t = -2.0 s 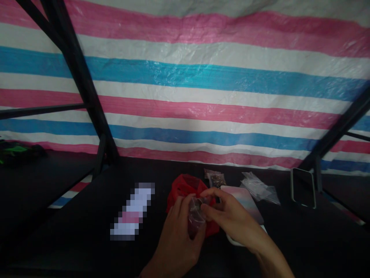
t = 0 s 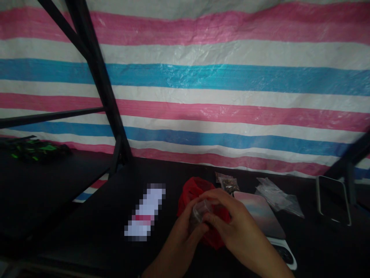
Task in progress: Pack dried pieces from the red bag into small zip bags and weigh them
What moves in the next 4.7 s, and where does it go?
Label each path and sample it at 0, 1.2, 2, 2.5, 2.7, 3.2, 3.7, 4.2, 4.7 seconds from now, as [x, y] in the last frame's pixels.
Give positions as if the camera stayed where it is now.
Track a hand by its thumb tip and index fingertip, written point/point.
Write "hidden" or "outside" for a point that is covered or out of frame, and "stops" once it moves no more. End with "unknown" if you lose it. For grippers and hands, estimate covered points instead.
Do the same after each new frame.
small clear zip bag: [201, 211] [187, 204] [176, 206] [176, 211] [176, 211] [186, 209] [194, 210] [189, 213] [188, 215]
pinch of brown dried pieces: hidden hidden hidden hidden [201, 209] [206, 197] [197, 207] hidden hidden
left hand: [208, 221]/[206, 198] [194, 205]/[196, 195] [180, 195]/[183, 201] [177, 195]/[182, 199] [174, 194]/[180, 198] [191, 211]/[189, 195] [195, 216]/[197, 200] [195, 216]/[196, 203] [195, 219]/[198, 203]
right hand: [208, 213]/[197, 201] [219, 203]/[206, 189] [227, 217]/[207, 203] [208, 217]/[194, 208] [204, 215]/[191, 206] [210, 202]/[203, 191] [204, 212]/[184, 206] [200, 216]/[180, 204] [197, 218]/[175, 206]

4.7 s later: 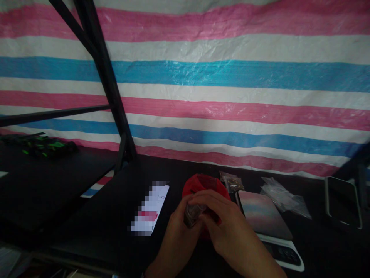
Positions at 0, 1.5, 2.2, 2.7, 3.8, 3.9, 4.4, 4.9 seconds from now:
small clear zip bag: [194, 213] [185, 210] [179, 209] [178, 205] [195, 208] [197, 208] [199, 208] [200, 206]
left hand: [201, 217]/[203, 201] [194, 215]/[187, 198] [189, 209]/[181, 197] [193, 208]/[183, 194] [199, 212]/[197, 197] [198, 212]/[197, 196] [204, 213]/[196, 191] [204, 210]/[198, 193]
right hand: [203, 216]/[182, 203] [222, 217]/[203, 208] [216, 217]/[202, 207] unknown

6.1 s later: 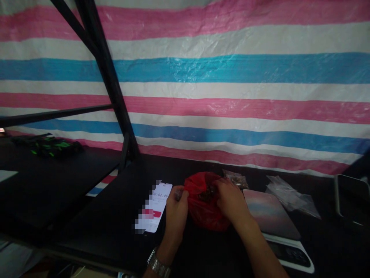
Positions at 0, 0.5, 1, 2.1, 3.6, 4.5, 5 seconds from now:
small clear zip bag: [179, 195] [185, 195] hidden [191, 195] [204, 203] [213, 219] [210, 212]
right hand: [223, 195]/[212, 186] [212, 199]/[204, 192] [215, 200]/[205, 189] [204, 191]/[198, 180] [209, 185]/[207, 187] [211, 194]/[207, 193] [215, 194]/[212, 189]

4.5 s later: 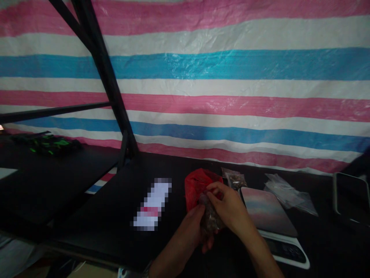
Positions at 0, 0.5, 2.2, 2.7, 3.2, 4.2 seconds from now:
small clear zip bag: [210, 216] [208, 209] [260, 209] [261, 207] [246, 203] [211, 210]
left hand: [208, 198]/[215, 210] [207, 198]/[205, 197] unknown
right hand: [209, 191]/[206, 190] [213, 192]/[209, 187] [276, 190]/[270, 193] [270, 191]/[264, 191] [250, 183]/[248, 177] [206, 187]/[203, 183]

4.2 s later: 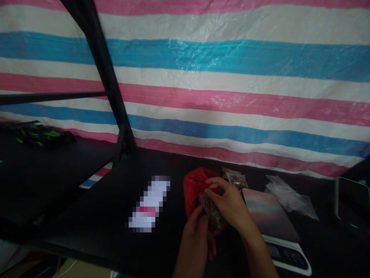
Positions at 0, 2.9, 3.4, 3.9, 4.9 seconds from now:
small clear zip bag: [212, 212] [267, 214] [269, 214] [223, 217] [229, 208]
right hand: [207, 188]/[204, 183] [275, 194]/[265, 193] [275, 195]/[271, 198] [218, 192]/[217, 188] [242, 196]/[240, 186]

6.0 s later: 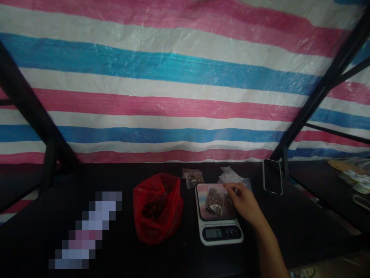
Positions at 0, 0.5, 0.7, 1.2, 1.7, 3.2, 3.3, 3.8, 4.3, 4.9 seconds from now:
small clear zip bag: [215, 202] [215, 202] [215, 202] [181, 219] [168, 219] [170, 213] [167, 215] [158, 222] [202, 173] hidden
right hand: [225, 185]/[222, 188] [221, 186]/[217, 186] [220, 187]/[217, 188] [183, 205]/[181, 198] [171, 201]/[175, 189] [167, 203]/[161, 189] [164, 204]/[160, 190] [156, 213]/[155, 199] [203, 165]/[201, 163] [182, 190]/[175, 193]

